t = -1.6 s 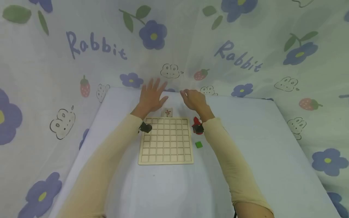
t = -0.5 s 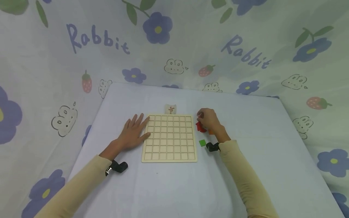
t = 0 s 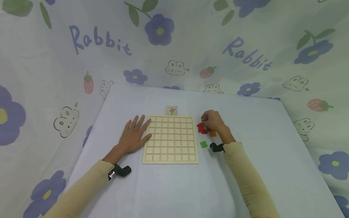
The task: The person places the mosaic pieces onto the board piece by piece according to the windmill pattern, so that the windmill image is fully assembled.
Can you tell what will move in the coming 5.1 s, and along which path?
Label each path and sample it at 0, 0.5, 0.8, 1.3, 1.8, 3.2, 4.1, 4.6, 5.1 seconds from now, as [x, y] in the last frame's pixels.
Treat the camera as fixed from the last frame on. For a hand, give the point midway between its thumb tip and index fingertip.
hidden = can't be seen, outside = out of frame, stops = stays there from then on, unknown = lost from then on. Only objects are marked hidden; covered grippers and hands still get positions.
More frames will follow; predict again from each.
red quarter-circle mosaic piece: [204, 120] [204, 120] [205, 120] [190, 118] [173, 123] stops
right hand: [200, 121] [200, 122] [200, 121] [185, 119] [168, 124] [168, 121] [167, 125] [183, 123] [207, 117]

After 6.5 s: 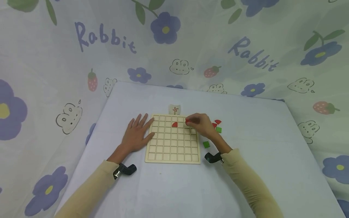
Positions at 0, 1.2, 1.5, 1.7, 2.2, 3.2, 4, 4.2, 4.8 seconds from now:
red quarter-circle mosaic piece: [188, 121] [176, 128] stops
red quarter-circle mosaic piece: [203, 125] [203, 125] [203, 125] [203, 125] [203, 125] hidden [202, 125] [201, 125] [193, 123]
right hand: [183, 122] [170, 131] [170, 131] [170, 131] [171, 130] [191, 127] [199, 126] [199, 126] [188, 124]

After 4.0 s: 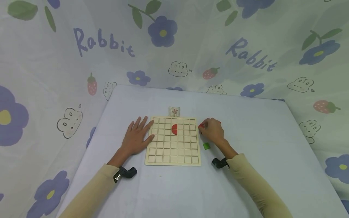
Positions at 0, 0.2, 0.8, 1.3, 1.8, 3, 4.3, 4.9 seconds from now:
red quarter-circle mosaic piece: [201, 126] [201, 126] [192, 125] [185, 127] [180, 130] stops
right hand: [199, 127] [198, 128] [188, 125] [180, 129] [177, 131] [183, 132] [176, 132] [175, 136]

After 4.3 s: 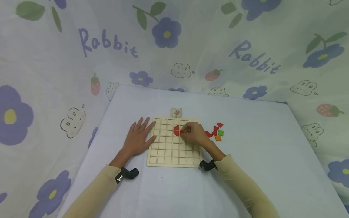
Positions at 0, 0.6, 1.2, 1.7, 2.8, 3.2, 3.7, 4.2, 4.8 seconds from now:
red quarter-circle mosaic piece: [220, 125] [220, 125] [220, 125] [216, 125] [214, 126] [200, 125] [188, 134] stops
right hand: [178, 134] [177, 137] [187, 136] [208, 126] [210, 125] [198, 126] [186, 135] stops

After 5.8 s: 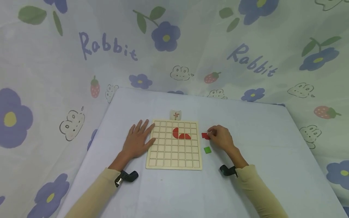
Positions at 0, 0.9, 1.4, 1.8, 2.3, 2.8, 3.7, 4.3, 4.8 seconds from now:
red quarter-circle mosaic piece: [204, 135] [202, 135] [185, 134] [182, 141] stops
red quarter-circle mosaic piece: [208, 138] [208, 138] [208, 138] [208, 138] [208, 138] [208, 138] [209, 138] [204, 137] [200, 136]
right hand: [206, 134] [198, 137] [183, 137] [178, 142] [178, 146] [189, 145] [206, 140] [202, 138] [197, 138]

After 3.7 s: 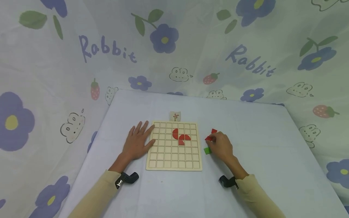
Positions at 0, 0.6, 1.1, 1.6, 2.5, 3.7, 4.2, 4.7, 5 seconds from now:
red quarter-circle mosaic piece: [208, 139] [204, 137] [200, 137] [195, 136] [183, 147] [181, 149] stops
right hand: [206, 141] [202, 139] [196, 138] [191, 140] [179, 150] [183, 149] [198, 141] [211, 134] [208, 133]

